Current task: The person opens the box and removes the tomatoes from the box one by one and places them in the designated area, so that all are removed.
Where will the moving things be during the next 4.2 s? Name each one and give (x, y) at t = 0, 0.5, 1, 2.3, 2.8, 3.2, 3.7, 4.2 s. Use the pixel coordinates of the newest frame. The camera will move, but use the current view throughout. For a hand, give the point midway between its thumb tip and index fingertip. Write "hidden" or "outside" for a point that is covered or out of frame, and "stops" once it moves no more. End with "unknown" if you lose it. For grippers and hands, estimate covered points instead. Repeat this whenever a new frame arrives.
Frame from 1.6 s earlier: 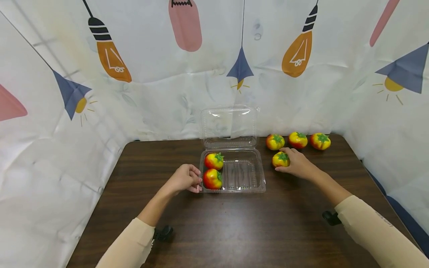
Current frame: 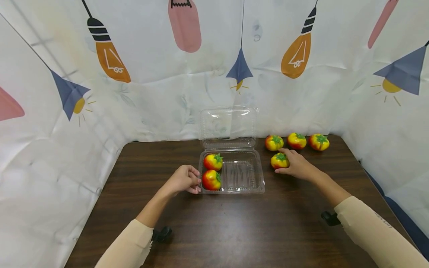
right hand: (273, 160) (275, 159) (262, 156) (212, 163) (206, 166) (203, 166) (204, 165) (206, 163)

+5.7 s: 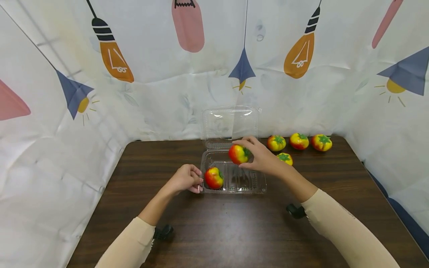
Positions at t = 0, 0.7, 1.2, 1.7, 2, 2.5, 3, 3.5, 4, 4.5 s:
red and yellow tomato: (239, 154) (266, 152) (290, 150) (304, 151) (306, 154) (307, 158) stops
right hand: (230, 156) (257, 153) (281, 150) (297, 150) (301, 154) (301, 158) stops

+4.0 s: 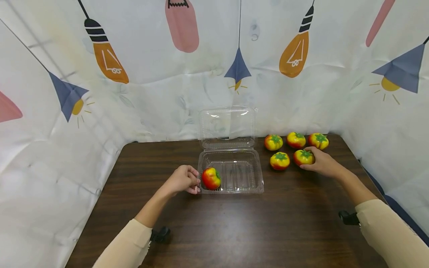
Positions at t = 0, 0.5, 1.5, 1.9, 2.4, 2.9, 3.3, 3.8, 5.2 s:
red and yellow tomato: (211, 178) (211, 178) (211, 178) (211, 178) (211, 178) (211, 178) (211, 178) (211, 178) (218, 172)
right hand: (298, 158) (298, 157) (286, 151) (266, 154) (240, 161) (222, 168) (211, 172) (202, 177) (207, 174)

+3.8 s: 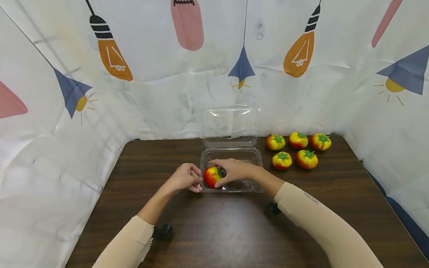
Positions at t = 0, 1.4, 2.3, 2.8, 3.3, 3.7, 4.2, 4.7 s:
red and yellow tomato: (213, 177) (220, 171) (253, 160) (277, 159) (307, 155) (326, 151) (333, 153) (332, 155)
right hand: (204, 176) (209, 173) (244, 160) (269, 159) (301, 154) (319, 150) (325, 151) (327, 154)

